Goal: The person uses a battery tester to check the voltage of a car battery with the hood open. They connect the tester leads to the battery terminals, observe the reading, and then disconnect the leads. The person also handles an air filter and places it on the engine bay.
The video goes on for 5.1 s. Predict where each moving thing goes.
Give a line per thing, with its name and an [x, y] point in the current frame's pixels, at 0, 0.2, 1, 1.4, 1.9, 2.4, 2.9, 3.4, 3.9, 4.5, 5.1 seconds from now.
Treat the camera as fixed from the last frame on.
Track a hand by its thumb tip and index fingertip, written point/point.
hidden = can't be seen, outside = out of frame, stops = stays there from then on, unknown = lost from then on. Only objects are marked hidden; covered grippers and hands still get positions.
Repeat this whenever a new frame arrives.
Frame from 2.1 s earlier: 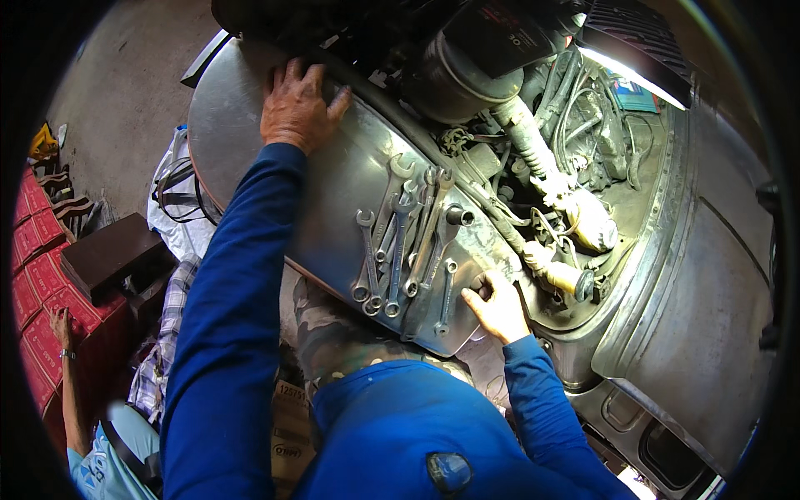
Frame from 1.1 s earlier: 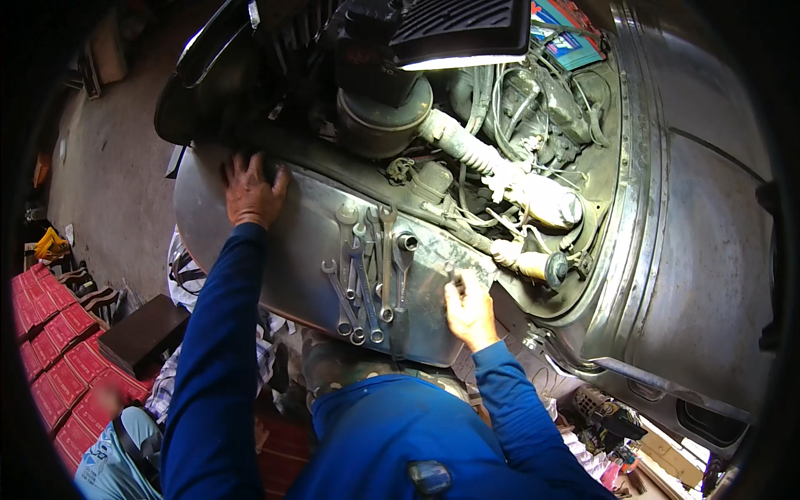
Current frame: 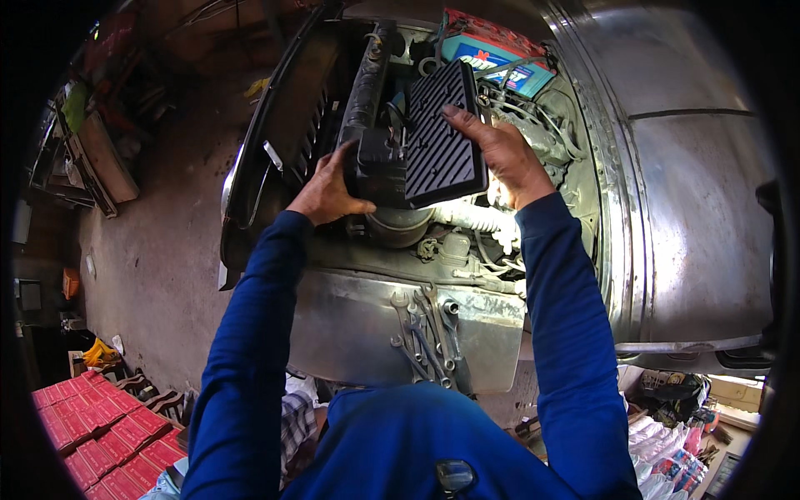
black cordless LED work light: [425, 144] [435, 159] [410, 265] [396, 250] [385, 237] [376, 244] [374, 238] [373, 227] [376, 236] [374, 246] [372, 247]
small steel combination wrench: [502, 201] [496, 132] [461, 295] [440, 274] [515, 369] [507, 401] [492, 420] [523, 394] [489, 411] [478, 396] [467, 385]
left hand: [368, 207]/[345, 140] [384, 207]/[366, 145] [331, 280]/[342, 240] [324, 253]/[340, 215] [327, 252]/[326, 212] [322, 258]/[320, 220] [323, 253]/[318, 220] [323, 250]/[314, 216] [323, 261]/[320, 222] [318, 265]/[323, 225] [318, 268]/[320, 225]
right hand: [447, 114]/[461, 144] [462, 157]/[458, 158] [426, 293]/[446, 282] [410, 280]/[435, 272] [501, 371]/[513, 364] [497, 404]/[508, 399] [483, 422]/[491, 421] [512, 400]/[520, 399] [480, 412]/[488, 411] [467, 397]/[476, 396] [457, 386]/[467, 384]

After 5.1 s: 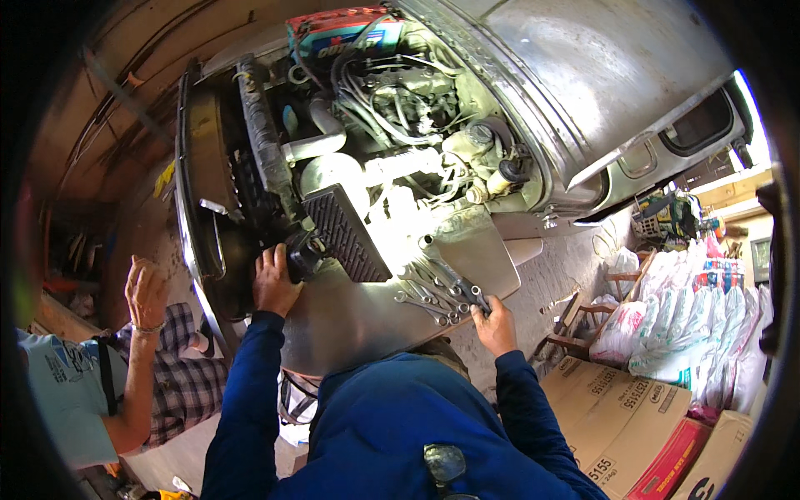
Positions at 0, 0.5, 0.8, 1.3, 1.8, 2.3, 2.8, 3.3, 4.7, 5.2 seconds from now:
small steel combination wrench: [482, 302] [473, 298] [482, 309] [476, 306] [474, 304] [476, 307] [482, 301] [414, 286] [434, 277] [443, 255]
left hand: [300, 283]/[281, 245] [346, 225]/[315, 180] [345, 205]/[321, 176] [347, 188]/[317, 183] [352, 189]/[323, 184] [350, 195]/[326, 186] [366, 305]/[358, 284] [415, 280]/[426, 282] [437, 283]/[432, 277] [446, 259]/[437, 247]
right hand: [474, 308]/[482, 301] [466, 303]/[474, 297] [474, 311]/[481, 305] [470, 312]/[478, 305] [467, 311]/[475, 304] [469, 313]/[477, 305] [480, 314]/[481, 302] [431, 300]/[425, 290] [475, 249]/[480, 226] [478, 249]/[481, 227]

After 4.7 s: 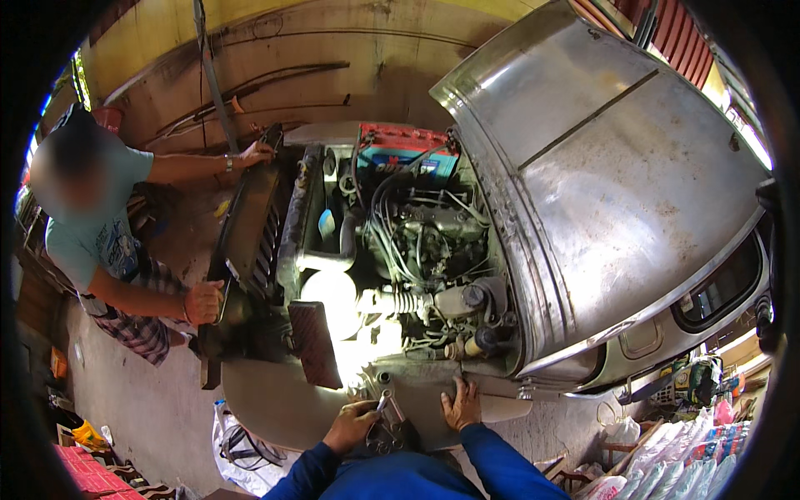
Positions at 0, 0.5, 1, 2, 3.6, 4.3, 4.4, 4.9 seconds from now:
small steel combination wrench: [380, 407] [400, 392] [408, 375] [408, 344] [409, 363] [338, 426] [341, 425] [352, 419]
left hand: [378, 413]/[380, 407] [399, 397]/[398, 384] [408, 375]/[416, 377] [414, 355]/[407, 344] [410, 375]/[413, 381] [338, 420]/[336, 423] [342, 417]/[337, 416] [349, 418]/[341, 414]

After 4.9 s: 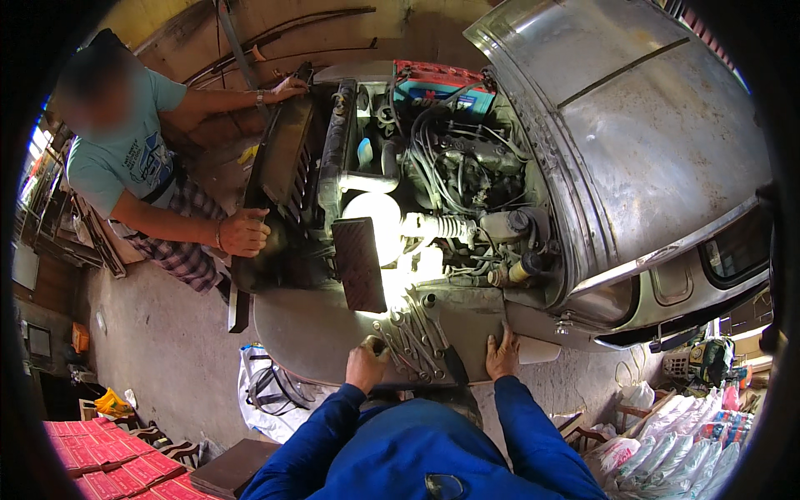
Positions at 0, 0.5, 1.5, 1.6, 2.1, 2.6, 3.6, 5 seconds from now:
left hand: [388, 348]/[379, 345] [313, 280]/[301, 265] [250, 213]/[231, 208] [250, 213]/[231, 208] [247, 214]/[230, 205] [251, 218]/[231, 208] stops
right hand: [491, 337]/[506, 322] [492, 337]/[506, 323] [508, 310]/[513, 323] stops

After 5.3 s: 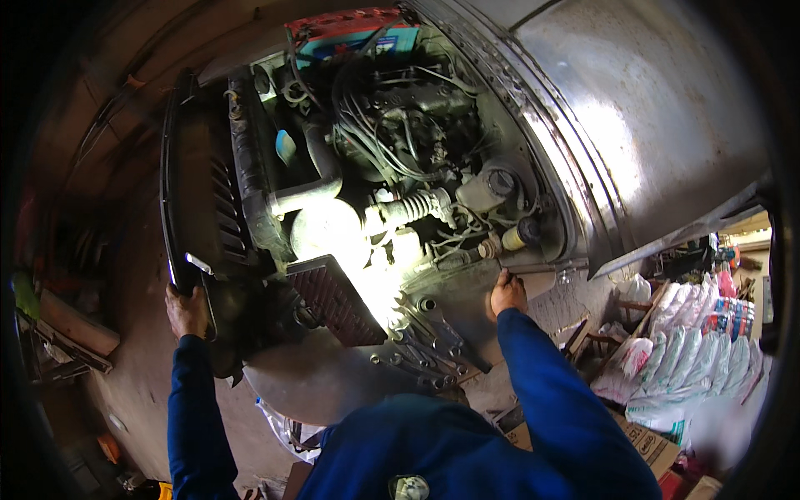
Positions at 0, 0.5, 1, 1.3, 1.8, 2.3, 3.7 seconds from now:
left hand: [196, 287]/[169, 280] [198, 274]/[167, 266] [201, 265]/[170, 259] [198, 260]/[170, 256] [189, 258]/[168, 257] [167, 252]/[157, 251] [175, 258]/[162, 260]
right hand: [504, 270]/[509, 277] [508, 276]/[517, 272] [512, 304]/[527, 294] [503, 305]/[527, 297] [517, 298]/[531, 298] [529, 297]/[535, 296] [522, 297]/[527, 298]

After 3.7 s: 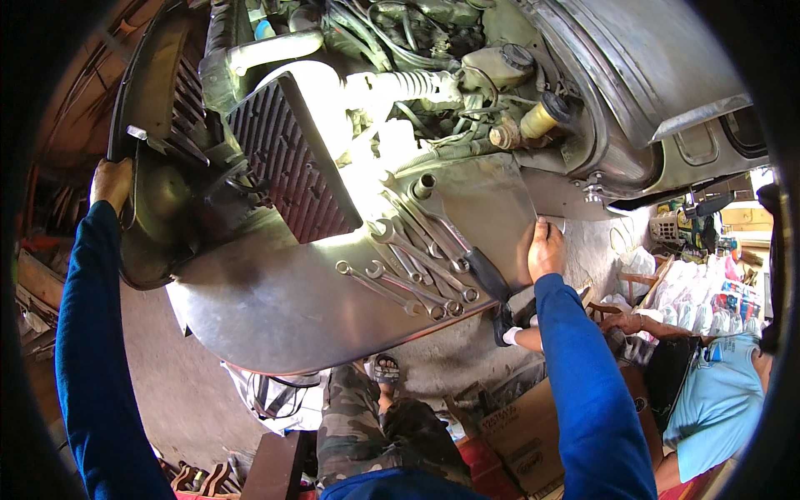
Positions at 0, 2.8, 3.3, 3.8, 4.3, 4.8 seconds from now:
left hand: [124, 158]/[113, 165] [130, 139]/[138, 143] [124, 144]/[127, 154] [124, 151]/[121, 160] stops
right hand: [541, 217]/[544, 225] [568, 214]/[560, 218] [549, 216]/[549, 223] [540, 213]/[546, 222] stops

